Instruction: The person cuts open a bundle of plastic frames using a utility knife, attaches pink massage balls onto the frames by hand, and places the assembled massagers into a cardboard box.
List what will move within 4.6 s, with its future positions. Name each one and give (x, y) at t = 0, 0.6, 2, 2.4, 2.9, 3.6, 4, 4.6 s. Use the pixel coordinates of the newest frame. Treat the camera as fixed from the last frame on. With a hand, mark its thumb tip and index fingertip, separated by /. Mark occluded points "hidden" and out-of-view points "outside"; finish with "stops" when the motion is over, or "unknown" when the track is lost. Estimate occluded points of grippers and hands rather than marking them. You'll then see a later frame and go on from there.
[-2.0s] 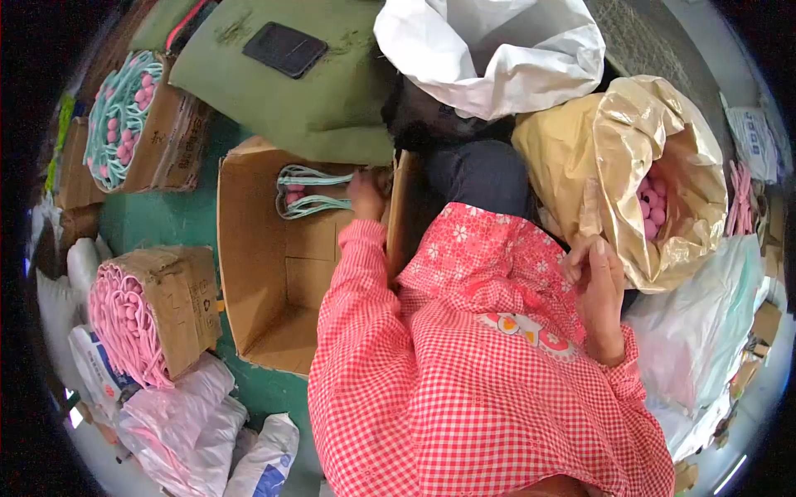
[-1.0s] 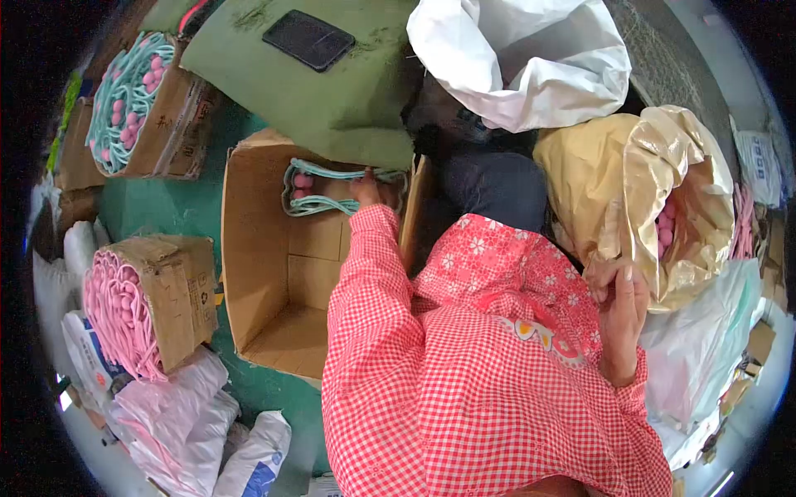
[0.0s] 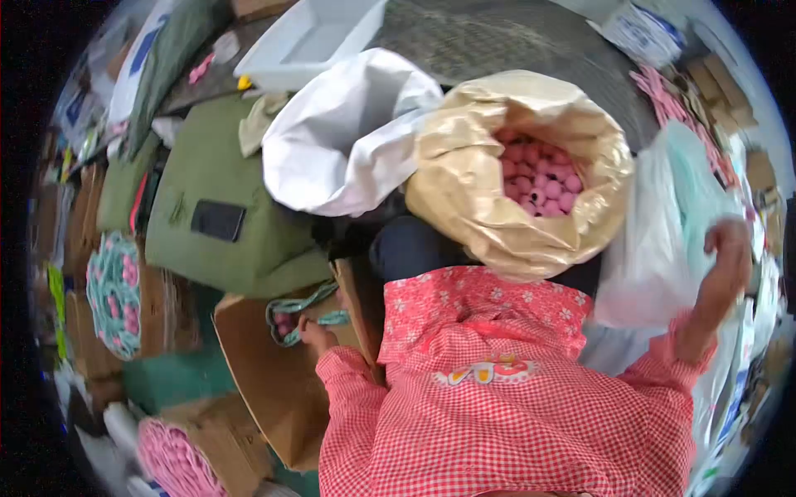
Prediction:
mint plastic massager frame: hidden hidden (587, 181) (433, 211) (455, 199) (533, 199) (541, 203) (555, 227)
pink massage ball: hidden hidden hidden hidden hidden (576, 214) (549, 221) (539, 242)
left hand: (305, 317)/(304, 313) (305, 257)/(293, 248) (544, 252)/(544, 175) (345, 229)/(362, 217) (394, 201)/(402, 193) (496, 213)/(488, 188) (509, 216)/(493, 183) (524, 228)/(517, 212)
right hand: (723, 225)/(706, 237) (660, 224)/(667, 214) (626, 263)/(636, 248) (560, 172)/(563, 177) (468, 156)/(480, 151) (565, 212)/(586, 191) (543, 214)/(559, 197) (541, 249)/(543, 221)

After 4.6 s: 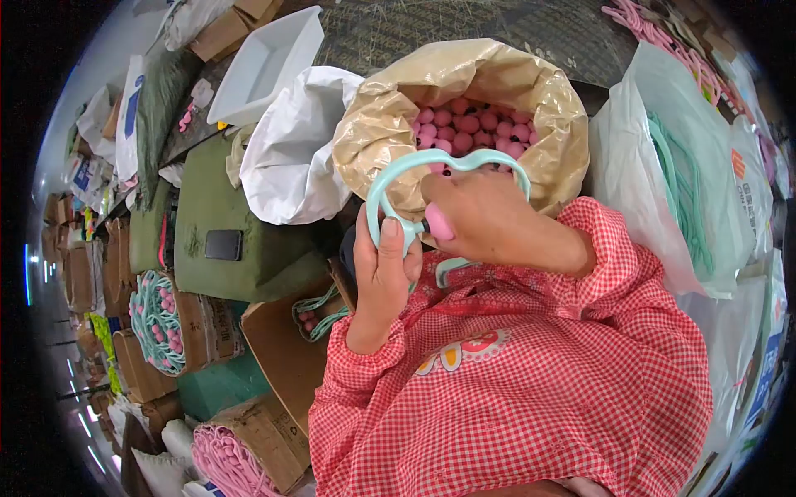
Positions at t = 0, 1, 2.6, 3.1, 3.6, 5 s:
mint plastic massager frame: (442, 205) (413, 195) (535, 141) (555, 143) (510, 179) (486, 201)
pink massage ball: (440, 221) (399, 195) (524, 120) (544, 99) (478, 149) hidden
pink massage ball: hidden hidden hidden hidden (460, 160) (480, 208)
left hand: (388, 218)/(402, 199) (356, 200)/(374, 183) (510, 132)/(524, 132) (473, 130)/(469, 120) (463, 170)/(436, 137) (500, 221)/(487, 190)
right hand: (444, 228)/(441, 199) (425, 207)/(417, 169) (612, 128)/(586, 133) (624, 128)/(603, 124) (512, 167)/(519, 139) (522, 186)/(516, 188)

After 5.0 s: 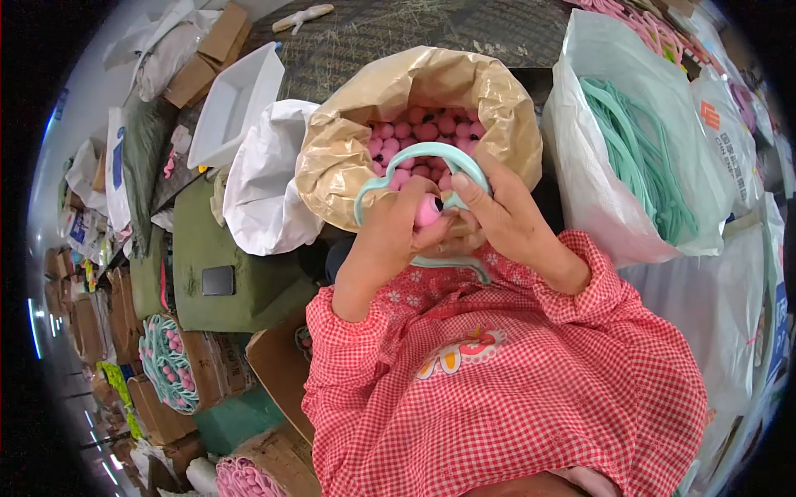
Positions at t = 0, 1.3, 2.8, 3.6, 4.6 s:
mint plastic massager frame: (427, 203) (392, 238) (249, 336) (236, 406) (329, 323)
pink massage ball: hidden hidden (260, 354) (234, 416) hidden
pink massage ball: (427, 210) (417, 236) (241, 345) (251, 411) hidden
left hand: (448, 219)/(432, 192) (417, 247)/(405, 217) (283, 350)/(263, 347) (264, 393)/(254, 389) (354, 315)/(349, 306)
right hand: (457, 181)/(457, 184) (425, 199)/(409, 209) (295, 372)/(271, 351) (376, 285)/(374, 278) (392, 298)/(386, 291)

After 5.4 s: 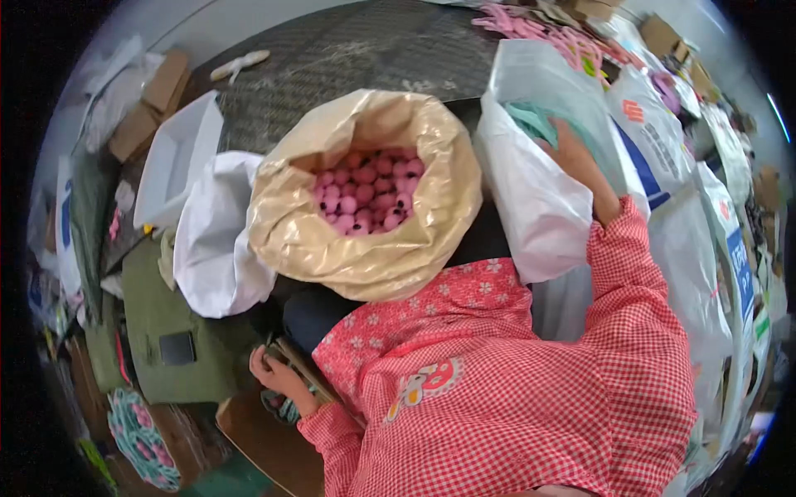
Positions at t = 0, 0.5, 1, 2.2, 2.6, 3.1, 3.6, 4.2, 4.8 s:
mint plastic massager frame: hidden (641, 68) (377, 243) (280, 305) (295, 295) (306, 289) (323, 289) (358, 293) (350, 291)
pink massage ball: hidden hidden hidden hidden (329, 223) (312, 282) (326, 287) (356, 299) (344, 290)
left hand: (266, 357)/(262, 349) (263, 321)/(263, 315) (296, 345)/(256, 334) (235, 351)/(248, 329) (249, 328)/(264, 308) (271, 319)/(286, 306) (287, 313)/(302, 304) (322, 310)/(329, 291) (314, 298)/(325, 292)
right hand: (542, 140)/(550, 120) (615, 98)/(614, 91) (424, 282)/(410, 277) (358, 187)/(359, 183) (332, 225)/(323, 205) (326, 303)/(295, 268) (337, 307)/(311, 273) (363, 312)/(345, 295) (353, 297)/(341, 288)

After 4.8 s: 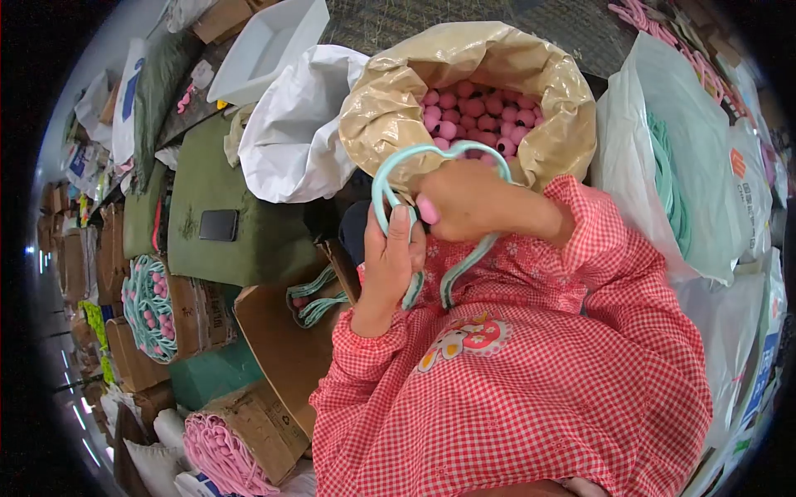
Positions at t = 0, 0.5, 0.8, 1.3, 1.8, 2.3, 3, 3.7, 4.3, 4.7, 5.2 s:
mint plastic massager frame: (438, 211) (396, 207) (398, 211) (393, 207) (522, 119) (551, 124) (501, 130) (471, 158) (459, 183) (463, 191) (454, 199)
pink massage ball: (428, 209) (385, 204) (390, 207) (377, 199) (515, 108) (549, 92) (481, 103) hidden hidden hidden hidden
pink massage ball: hidden hidden hidden hidden hidden hidden (388, 133) (443, 160) (441, 186) (452, 200) (458, 207)
left hand: (397, 205)/(409, 203) (341, 214)/(359, 215) (347, 216)/(365, 218) (333, 210)/(355, 213) (437, 101)/(472, 99) (517, 144)/(524, 131) (382, 132)/(378, 112) (446, 171)/(421, 138) (466, 200)/(453, 162) (465, 215)/(456, 183) (490, 233)/(485, 195)
right hand: (435, 219)/(425, 206) (423, 201)/(413, 183) (421, 202)/(415, 190) (434, 237)/(451, 223) (604, 120)/(574, 134) (624, 119)/(595, 115) (543, 120)/(537, 114) (467, 168)/(476, 141) (498, 168)/(482, 173) (501, 180)/(489, 182) (485, 176)/(476, 200)

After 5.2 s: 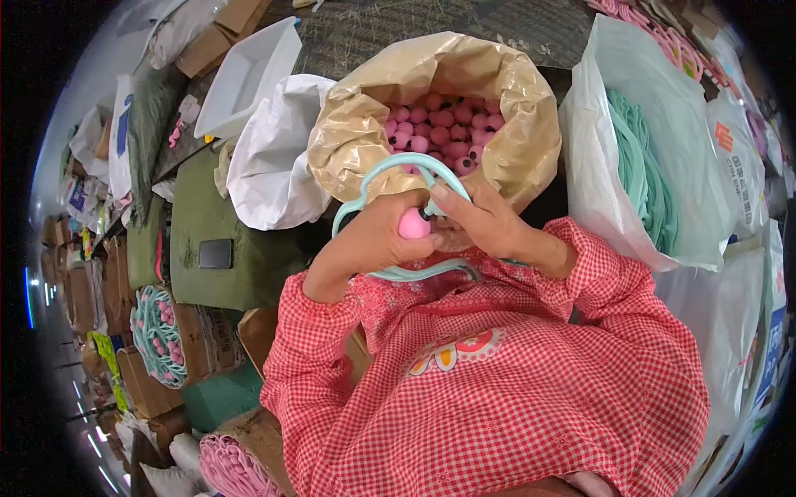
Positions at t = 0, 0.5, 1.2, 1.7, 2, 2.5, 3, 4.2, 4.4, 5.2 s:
mint plastic massager frame: (408, 217) (403, 215) (351, 199) (289, 345) (309, 331) (308, 320) (302, 317) hidden hidden hidden
pink massage ball: hidden hidden (338, 191) (256, 348) (300, 349) (291, 333) (288, 332) hidden hidden hidden
pink massage ball: (414, 224) (417, 225) (375, 175) (248, 338) (296, 338) (286, 326) (284, 325) hidden hidden hidden
mint plastic massager frame: hidden hidden hidden hidden hidden hidden hidden (389, 221) (411, 214) (354, 240)
left hand: (445, 246)/(442, 209) (439, 237)/(430, 212) (332, 284)/(289, 265) (282, 359)/(284, 353) (306, 349)/(310, 344) (308, 325)/(311, 323) (300, 319)/(296, 315) (266, 266)/(258, 254) (230, 290)/(219, 295) (285, 237)/(308, 229)
right hand: (433, 192)/(431, 215) (439, 202)/(438, 227) (414, 146)/(413, 207) (332, 264)/(337, 264) (360, 266)/(367, 273) (380, 265)/(385, 275) (650, 140)/(653, 138) (408, 281)/(416, 272) (419, 281)/(424, 271) (449, 110)/(443, 108)

